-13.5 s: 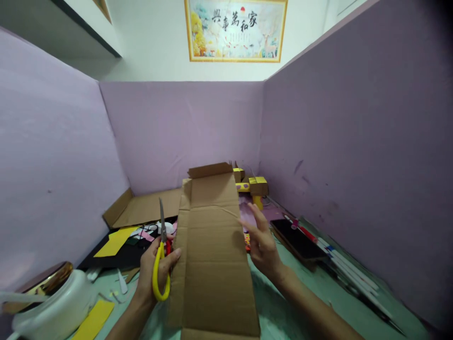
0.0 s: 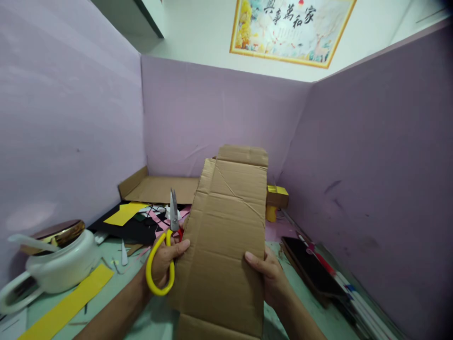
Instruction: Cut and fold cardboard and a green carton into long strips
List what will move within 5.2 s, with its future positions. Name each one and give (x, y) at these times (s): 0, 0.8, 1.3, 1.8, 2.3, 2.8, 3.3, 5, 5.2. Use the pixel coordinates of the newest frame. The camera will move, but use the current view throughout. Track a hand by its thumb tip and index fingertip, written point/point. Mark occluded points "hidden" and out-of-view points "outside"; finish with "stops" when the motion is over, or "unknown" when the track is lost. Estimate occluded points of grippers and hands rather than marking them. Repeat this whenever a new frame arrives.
flattened brown carton with green printed side: (225, 241) (267, 221) (348, 242) (256, 246) (252, 218) (235, 238) (239, 236) hidden (287, 222)
scissors with yellow and red handles: (173, 230) (162, 222) (166, 225) (169, 228) (174, 230) (172, 229) (173, 230) hidden (191, 258)
left hand: (193, 240)/(191, 226) (175, 224)/(175, 223) unknown
right hand: (247, 256)/(239, 234) (276, 238)/(251, 242) (283, 241)/(274, 234) (282, 231)/(270, 227) (265, 238)/(266, 229) (266, 235)/(257, 229) (267, 236)/(263, 224) unknown

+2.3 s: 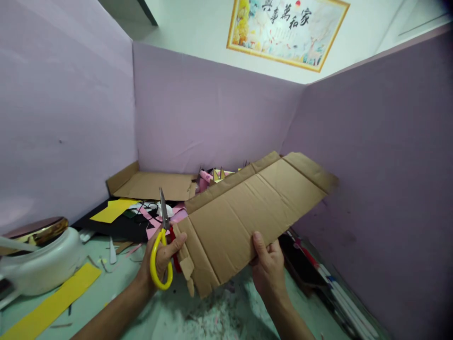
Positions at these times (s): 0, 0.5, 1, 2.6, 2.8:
flattened brown carton with green printed side: (244, 215) (227, 235) (231, 233) hidden (277, 219)
scissors with yellow and red handles: (166, 228) (163, 227) (165, 228) hidden (183, 256)

